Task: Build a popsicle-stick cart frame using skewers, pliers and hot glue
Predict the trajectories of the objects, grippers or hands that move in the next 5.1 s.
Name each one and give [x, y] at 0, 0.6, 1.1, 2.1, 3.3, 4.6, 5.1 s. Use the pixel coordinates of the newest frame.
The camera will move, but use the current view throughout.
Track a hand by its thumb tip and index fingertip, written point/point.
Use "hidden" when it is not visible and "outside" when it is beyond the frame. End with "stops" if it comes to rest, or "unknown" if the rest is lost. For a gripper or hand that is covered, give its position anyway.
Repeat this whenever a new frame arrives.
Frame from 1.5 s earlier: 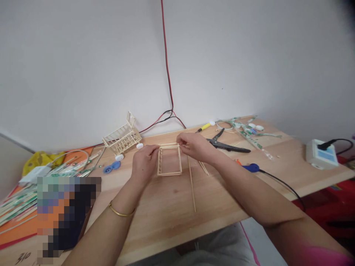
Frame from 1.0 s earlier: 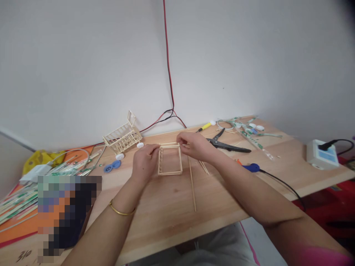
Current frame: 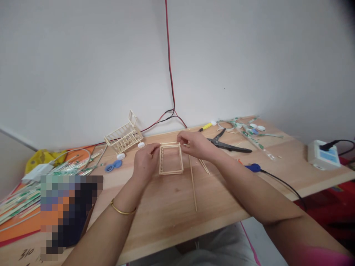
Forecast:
black cutting pliers: [222, 143] [222, 143] [222, 143] [222, 143] [219, 141] [189, 167] [223, 161]
wooden skewer: [170, 143] [170, 144] [170, 144] [178, 152] [208, 160] [180, 158] [173, 144]
left hand: [158, 148]/[161, 146] [158, 149]/[161, 147] [157, 149]/[161, 147] [174, 154]/[175, 156] [192, 169]/[194, 173] [181, 172]/[182, 173] [170, 168]/[172, 167]
right hand: [185, 145]/[181, 144] [185, 146]/[180, 144] [184, 146]/[180, 144] [181, 153]/[178, 152] [233, 151]/[231, 148] [223, 241]/[185, 193] [224, 207]/[214, 173]

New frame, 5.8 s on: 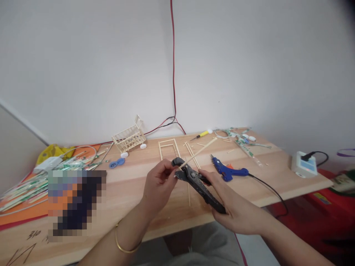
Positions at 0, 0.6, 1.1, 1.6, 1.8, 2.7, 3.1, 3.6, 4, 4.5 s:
black cutting pliers: [195, 181] [193, 181] [192, 179] [179, 189] [171, 192] stops
wooden skewer: [196, 154] [197, 155] [195, 154] [178, 131] [179, 140] [167, 138] stops
left hand: [179, 171]/[178, 174] [177, 172]/[173, 173] [177, 169]/[176, 169] [159, 143]/[164, 141] [162, 145]/[164, 142] [154, 141]/[155, 141] [157, 143]/[158, 143] stops
right hand: [219, 209]/[199, 171] [217, 208]/[198, 173] [212, 203]/[196, 172] [199, 204]/[186, 179] [190, 210]/[175, 178] [180, 135]/[178, 137] [178, 139]/[176, 141] stops

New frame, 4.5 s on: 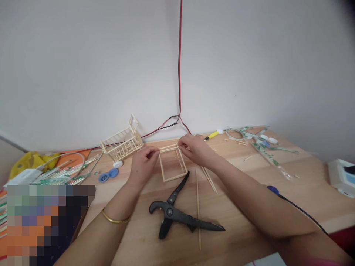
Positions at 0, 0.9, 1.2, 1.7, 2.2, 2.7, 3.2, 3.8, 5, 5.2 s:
black cutting pliers: [177, 214] [177, 214] [177, 214] [177, 214] [177, 214] [175, 213] [209, 173] [204, 176] [202, 196] [212, 210]
wooden skewer: [169, 146] [169, 146] [169, 146] [168, 147] [177, 164] [153, 143] [162, 159] [166, 141] [218, 174] [217, 175]
left hand: [158, 152]/[159, 153] [157, 153]/[159, 152] [157, 153]/[159, 152] [156, 151]/[157, 147] [174, 170]/[176, 171] [142, 165]/[144, 162] [162, 169]/[164, 170] [163, 170]/[167, 171] [187, 199]/[189, 206] [198, 200]/[197, 209]
right hand: [183, 147]/[181, 149] [182, 147]/[181, 149] [182, 147]/[181, 149] [183, 148]/[182, 150] [182, 167]/[181, 169] [194, 239]/[196, 221] [231, 233]/[215, 204] [211, 213]/[205, 181] [219, 222]/[209, 205] [227, 238]/[229, 236]

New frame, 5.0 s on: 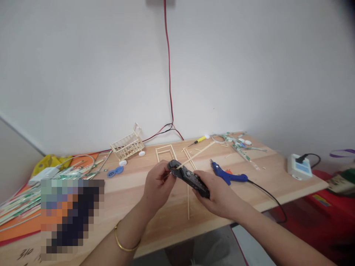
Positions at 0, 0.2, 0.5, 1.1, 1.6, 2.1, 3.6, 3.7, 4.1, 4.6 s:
black cutting pliers: [189, 177] [196, 188] [207, 203] [210, 207] [209, 202] [201, 183] [208, 174] [209, 171] [214, 174] [214, 184]
wooden skewer: [194, 155] [197, 160] [203, 180] [204, 181] [202, 181] hidden hidden hidden hidden hidden
long wooden skewer: [189, 199] [189, 199] [189, 199] [189, 199] [189, 199] [189, 199] [189, 199] [187, 184] [190, 168] [188, 154]
blue hot glue gun: [226, 175] [226, 175] [226, 175] [226, 175] [226, 175] [226, 175] [234, 165] [236, 163] stops
left hand: [175, 171]/[177, 177] [184, 177]/[184, 184] [199, 190]/[194, 198] [199, 191]/[192, 204] [195, 188]/[195, 197] [186, 175]/[188, 178] [185, 189]/[185, 189] [187, 199]/[188, 193] [186, 160]/[188, 160] unknown
right hand: [199, 192]/[192, 181] [204, 202]/[207, 203] [211, 219]/[216, 225] [207, 215]/[226, 236] [210, 212]/[225, 229] [201, 192]/[212, 203] [214, 183]/[218, 175] [215, 180]/[218, 171] [218, 185]/[221, 170] [223, 198]/[219, 174]

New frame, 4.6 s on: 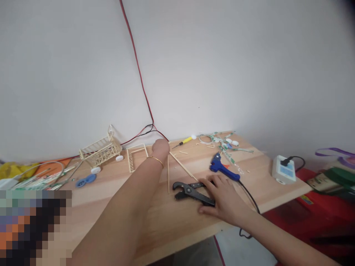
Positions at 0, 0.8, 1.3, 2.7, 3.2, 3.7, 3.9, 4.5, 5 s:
black cutting pliers: [193, 192] [194, 175] [172, 189] [173, 173] stops
wooden skewer: hidden [138, 156] [138, 176] [148, 187] [148, 186] [152, 175] [148, 182] [147, 186] [147, 186]
right hand: [200, 209]/[200, 182] [194, 187]/[204, 174] [175, 212]/[174, 173] [146, 190]/[146, 193] [146, 189]/[146, 192] [149, 177]/[150, 179] [148, 184]/[147, 186] [147, 189]/[146, 190] [147, 190]/[146, 191]

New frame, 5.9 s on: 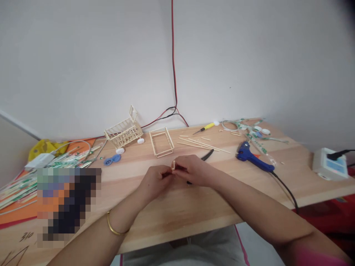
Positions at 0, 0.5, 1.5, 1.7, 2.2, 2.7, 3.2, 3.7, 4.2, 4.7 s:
black cutting pliers: [204, 158] [204, 158] [204, 158] [204, 158] [204, 158] [204, 158] [204, 158] [201, 179] [197, 172] [188, 174]
wooden skewer: [174, 166] [174, 166] [176, 167] [176, 166] [175, 167] [175, 168] [172, 164] [169, 157] [168, 158] [172, 162]
left hand: [172, 176]/[177, 177] [174, 175]/[176, 179] [176, 173]/[180, 176] [175, 172]/[177, 177] [177, 171]/[181, 175] [179, 172]/[181, 175] [174, 168]/[178, 170] [167, 164]/[171, 165] [166, 167]/[173, 167] [165, 170]/[174, 168]
right hand: [175, 172]/[175, 173] [175, 171]/[176, 173] [176, 170]/[176, 172] [174, 169]/[176, 172] [174, 168]/[176, 170] [172, 168]/[176, 171] [199, 180]/[191, 155] [221, 189]/[203, 168] [204, 189]/[199, 170] [197, 189]/[193, 174]

